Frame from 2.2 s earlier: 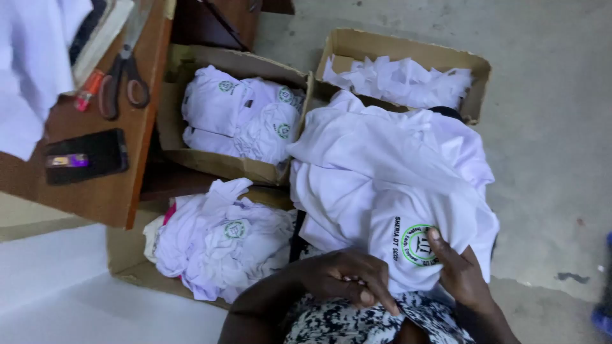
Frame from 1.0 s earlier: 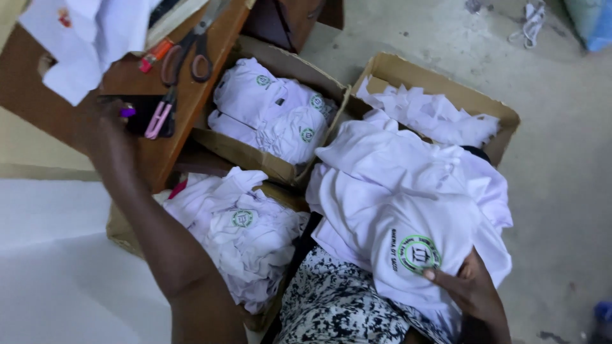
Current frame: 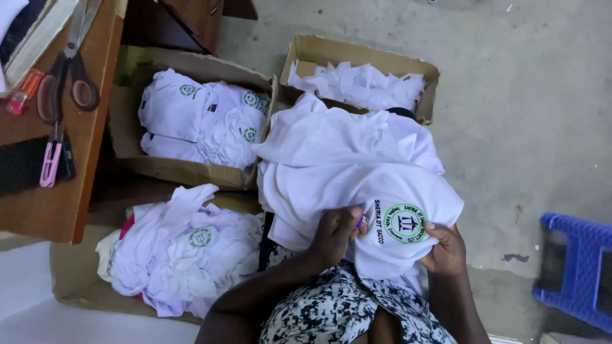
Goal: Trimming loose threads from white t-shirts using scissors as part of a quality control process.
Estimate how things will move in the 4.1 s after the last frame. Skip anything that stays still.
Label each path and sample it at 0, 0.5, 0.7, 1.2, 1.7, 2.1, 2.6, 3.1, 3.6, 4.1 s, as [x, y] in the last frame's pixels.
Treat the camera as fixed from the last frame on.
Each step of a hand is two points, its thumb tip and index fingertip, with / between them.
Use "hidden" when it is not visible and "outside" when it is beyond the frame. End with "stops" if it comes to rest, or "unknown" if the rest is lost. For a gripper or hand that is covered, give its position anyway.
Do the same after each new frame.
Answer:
left hand: [355, 212]/[362, 235] [355, 218]/[354, 234] [358, 219]/[356, 234] [365, 227]/[359, 240] [367, 237]/[363, 246] [368, 227]/[360, 240] [380, 236]/[374, 244] [372, 224]/[365, 236] [363, 219]/[355, 234] [372, 233]/[364, 244]
right hand: [423, 233]/[428, 211] [419, 246]/[421, 210] [419, 246]/[420, 209] [420, 244]/[420, 210] [421, 240]/[422, 207] [413, 244]/[405, 224] [410, 243]/[398, 231] [410, 245]/[397, 232] [421, 239]/[410, 223] [426, 232]/[411, 211]

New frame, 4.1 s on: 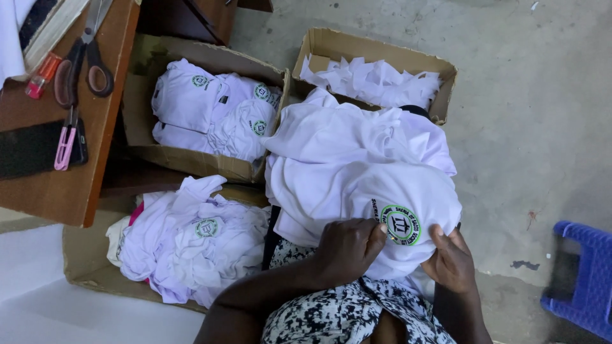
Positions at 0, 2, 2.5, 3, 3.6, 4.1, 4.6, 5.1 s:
pink thread snips: [66, 142] [57, 123] hidden hidden hidden [328, 197] [418, 240] [386, 250]
white t-shirt with green logo: [370, 183] hidden hidden [347, 175] [304, 221] hidden hidden hidden
white t-shirt with green logo: [241, 130] [241, 130] [229, 129] [248, 124] [346, 168] [350, 181] [362, 192] [348, 187]
left hand: [382, 231]/[372, 241] [85, 128]/[50, 117] [242, 132]/[233, 132] [227, 128]/[228, 134] [404, 277]/[410, 278] [333, 208]/[325, 170] [426, 210]/[436, 196] [375, 246]/[386, 236]

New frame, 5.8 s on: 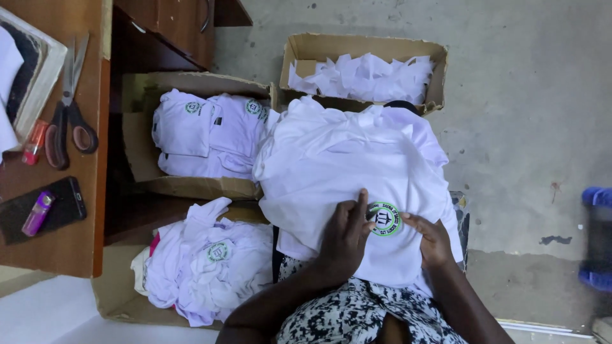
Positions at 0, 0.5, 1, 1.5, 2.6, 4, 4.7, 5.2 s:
left hand: [372, 223]/[365, 192] [372, 224]/[371, 204] [366, 219]/[373, 208] [369, 222]/[370, 208] [366, 219]/[367, 209] [368, 221]/[368, 206] [367, 218]/[370, 206] [364, 223]/[367, 212]
right hand: [414, 223]/[413, 206] [409, 228]/[407, 213] [404, 230]/[403, 217] [409, 222]/[412, 206] [421, 222]/[412, 218] [399, 238]/[406, 225] [399, 243]/[406, 232] [418, 236]/[409, 223]

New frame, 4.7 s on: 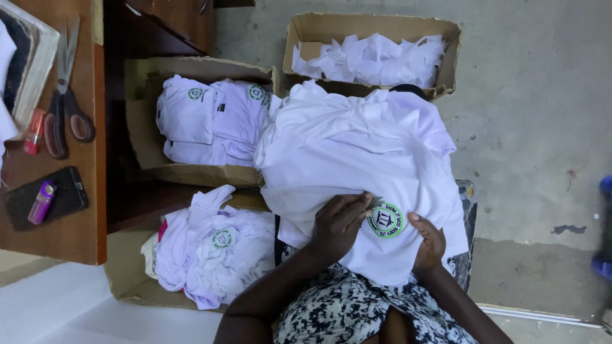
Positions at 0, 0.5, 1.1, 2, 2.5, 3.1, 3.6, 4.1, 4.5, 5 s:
pink thread snips: [371, 206] [370, 209] [367, 216] [365, 215] [363, 215] [364, 216] [374, 214] [378, 214] [377, 213] [378, 220]
left hand: [370, 209]/[373, 197] [366, 214]/[370, 203] [375, 225]/[367, 207] [371, 222]/[365, 207] [369, 221]/[365, 208] [372, 222]/[367, 206] [374, 222]/[376, 204] [374, 220]/[378, 207] [373, 220]/[375, 210] [376, 226]/[379, 212]
right hand: [404, 232]/[412, 221] [424, 224]/[415, 211] [409, 226]/[416, 215] [431, 218]/[420, 213] [407, 222]/[410, 213] [398, 225]/[409, 212] [402, 212]/[414, 188] [405, 216]/[417, 192] [400, 216]/[414, 191] [395, 213]/[410, 190]

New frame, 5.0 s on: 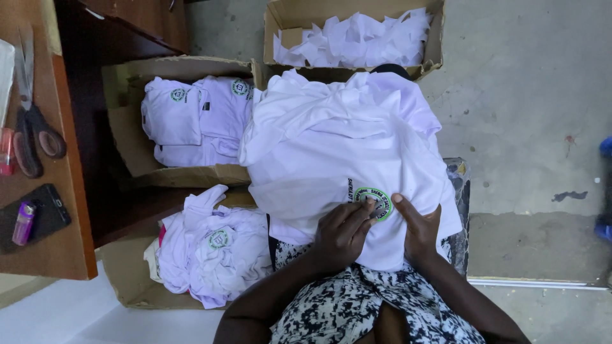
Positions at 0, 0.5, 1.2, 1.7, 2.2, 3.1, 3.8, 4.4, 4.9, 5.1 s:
pink thread snips: [374, 208] [373, 208] [376, 208] [366, 204] [378, 204] [378, 203] [378, 205] [372, 202] [370, 231] [371, 223]
left hand: [373, 215]/[374, 201] [375, 216]/[377, 199] [372, 212]/[377, 202] [370, 210]/[373, 191] [370, 210]/[384, 198] [370, 208]/[384, 198] [368, 204]/[381, 199] [364, 205]/[372, 191] [369, 233]/[369, 214] [371, 229]/[370, 210]
right hand: [393, 200]/[408, 174] [391, 201]/[403, 176] [392, 203]/[405, 178] [389, 212]/[400, 187] [398, 208]/[405, 186] [400, 204]/[405, 181] [392, 205]/[396, 187] [395, 213]/[403, 193] [407, 214]/[416, 190] [396, 213]/[416, 178]

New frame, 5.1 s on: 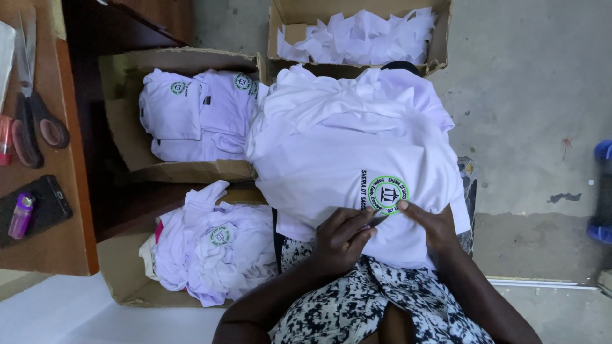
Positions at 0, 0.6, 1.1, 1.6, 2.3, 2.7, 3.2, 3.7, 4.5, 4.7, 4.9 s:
pink thread snips: [374, 222] [376, 219] [369, 215] [372, 209] [367, 214] [363, 217] [366, 218] [375, 204] [369, 211] stops
left hand: [373, 228]/[373, 209] [373, 225]/[374, 208] [368, 221]/[369, 207] [370, 219]/[372, 205] [315, 192]/[307, 165] [366, 226]/[363, 195] [367, 227]/[364, 197] [386, 213]/[375, 180] [375, 219]/[372, 189] stops
right hand: [397, 213]/[416, 178] [405, 214]/[419, 184] [401, 225]/[402, 208] [401, 223]/[402, 205] [399, 213]/[393, 198] [393, 201]/[401, 183] [396, 203]/[399, 191] [409, 195]/[409, 175] [391, 214]/[387, 194] [390, 209]/[391, 191] [390, 206]/[393, 191]

